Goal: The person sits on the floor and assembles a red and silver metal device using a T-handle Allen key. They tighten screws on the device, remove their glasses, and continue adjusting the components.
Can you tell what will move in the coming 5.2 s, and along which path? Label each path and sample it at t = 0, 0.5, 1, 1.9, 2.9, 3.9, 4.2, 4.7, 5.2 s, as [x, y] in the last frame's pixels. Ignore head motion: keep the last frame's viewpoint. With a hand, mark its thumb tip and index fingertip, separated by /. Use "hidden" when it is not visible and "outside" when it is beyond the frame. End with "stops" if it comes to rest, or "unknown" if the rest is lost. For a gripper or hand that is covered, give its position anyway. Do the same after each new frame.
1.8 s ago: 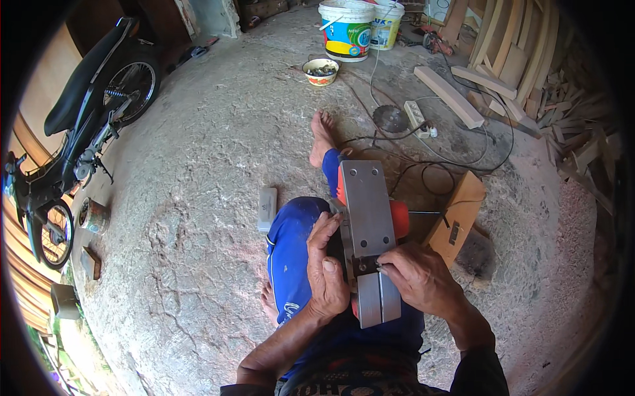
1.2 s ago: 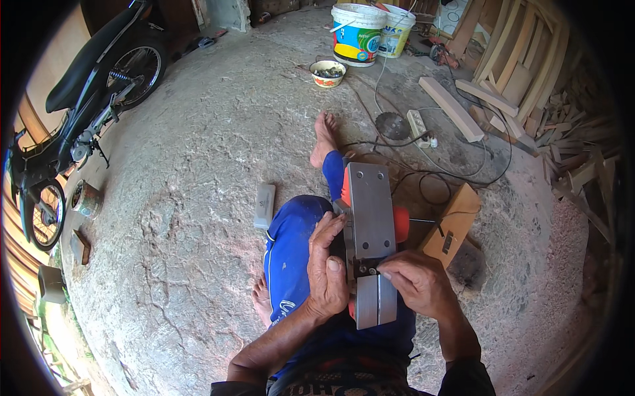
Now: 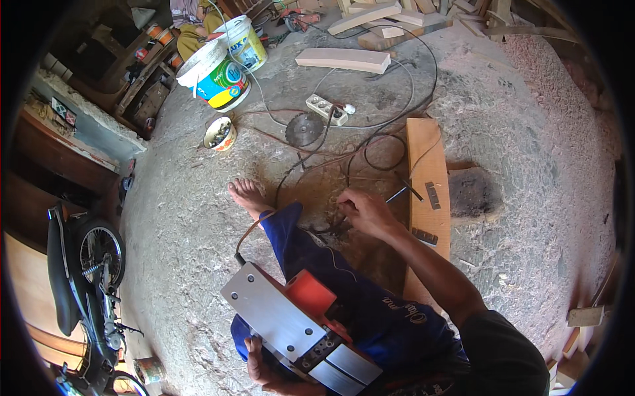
red and silver electric planer: [296, 327] [295, 325] [303, 318] [318, 317] [323, 308] [316, 302] [326, 297] stops
metal T-handle wrench: [397, 194] [397, 194] [397, 194] [397, 194] [397, 194] [379, 165] [454, 182] [379, 274] [365, 298]
left hand: [260, 380]/[255, 343] [251, 379]/[244, 343] [278, 377]/[266, 340] [297, 353]/[283, 311] [285, 361]/[276, 316] [281, 327]/[268, 302] [307, 320]/[280, 297] stops
right hand: [344, 207]/[342, 202] [338, 224]/[333, 219] [330, 215]/[327, 211] [366, 323]/[349, 325] [340, 331]/[339, 315] [367, 172]/[366, 173] [432, 203]/[420, 192] [350, 302]/[345, 282] [344, 320]/[326, 301]

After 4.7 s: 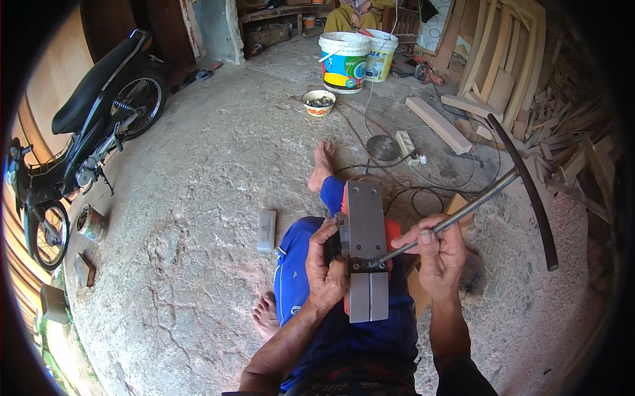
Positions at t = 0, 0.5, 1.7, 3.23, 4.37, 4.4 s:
metal T-handle wrench: [456, 216] [452, 219] [452, 215] [447, 237] [438, 206] [438, 205]
right hand: [423, 232]/[422, 222] [417, 239]/[409, 224] [438, 221]/[421, 207] [392, 238]/[410, 225] [401, 220]/[415, 216] [404, 218]/[414, 210]

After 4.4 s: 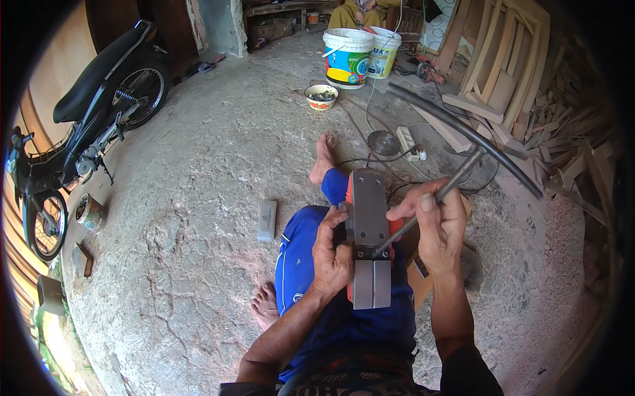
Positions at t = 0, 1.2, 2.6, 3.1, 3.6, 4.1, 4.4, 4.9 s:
metal T-handle wrench: [440, 195] [455, 219] [453, 218] [452, 225] [451, 222] [445, 212] [450, 217] [431, 203]
right hand: [408, 203]/[417, 196] [432, 227]/[435, 217] [425, 229]/[426, 220] [426, 234]/[425, 227] [423, 232]/[425, 224] [423, 230]/[415, 203] [431, 229]/[421, 224] [405, 221]/[409, 212]

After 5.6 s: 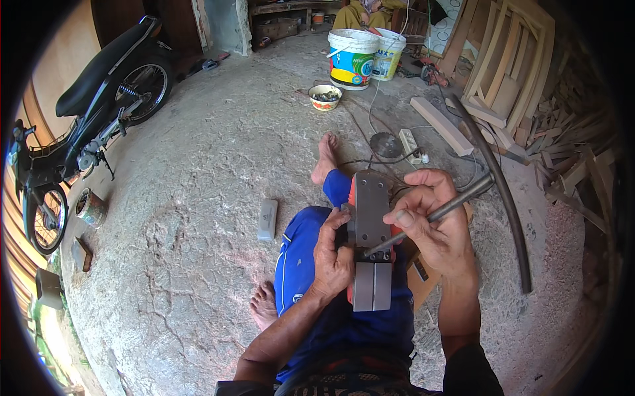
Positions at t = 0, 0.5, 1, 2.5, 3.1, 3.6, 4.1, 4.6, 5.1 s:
metal T-handle wrench: [440, 212] [443, 224] [437, 212] [463, 218] [464, 221] [459, 209] [460, 220] [464, 224] [466, 244]
right hand: [395, 217]/[407, 181] [414, 238]/[409, 215] [414, 224]/[413, 200] [453, 223]/[447, 192] [429, 211]/[445, 212] [445, 205]/[445, 193] [434, 223]/[447, 222] [455, 213]/[459, 187] [560, 221]/[525, 159]

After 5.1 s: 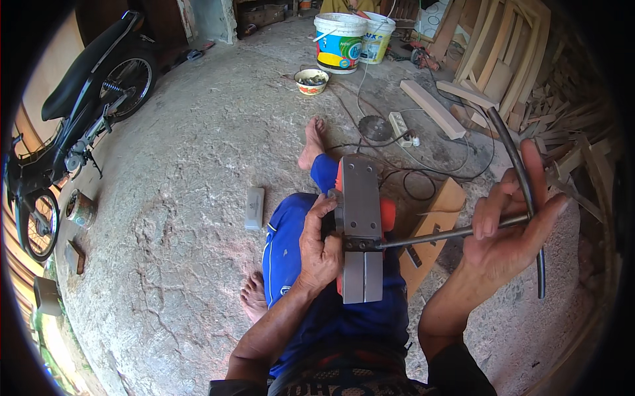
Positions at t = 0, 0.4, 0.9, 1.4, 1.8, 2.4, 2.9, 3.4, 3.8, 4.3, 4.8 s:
metal T-handle wrench: [462, 232] [459, 223] [455, 219] [451, 235] [451, 222] [447, 225] [441, 218] [435, 219] [433, 178] [420, 199] [415, 214]
right hand: [564, 209]/[526, 140] [542, 173]/[505, 128] [546, 169]/[509, 116] [556, 206]/[501, 142] [550, 189]/[500, 125] [542, 179]/[503, 116] [520, 165]/[488, 114] [513, 157]/[472, 106] [451, 171]/[454, 135] [413, 204]/[406, 182] [405, 215]/[393, 193]

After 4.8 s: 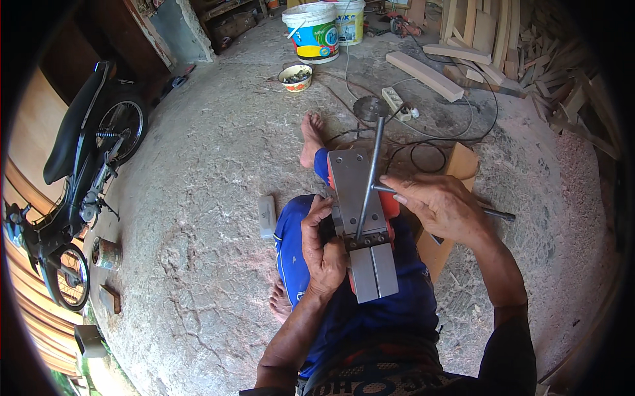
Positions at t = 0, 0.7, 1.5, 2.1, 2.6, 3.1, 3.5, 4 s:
metal T-handle wrench: [417, 196] [421, 202] [419, 203] [421, 203] [430, 203] [430, 204] hidden hidden
left hand: [332, 242]/[330, 210] [332, 241]/[333, 216] [333, 240]/[333, 216] [332, 241]/[334, 216] [333, 241]/[335, 215] [332, 240]/[334, 216] [288, 231]/[282, 211] [281, 228]/[257, 225]
right hand: [406, 199]/[390, 178] [412, 206]/[393, 184] [413, 207]/[395, 185] [412, 212]/[393, 183] [420, 209]/[404, 183] [421, 203]/[408, 176] [415, 198]/[418, 175] [394, 206]/[394, 188]

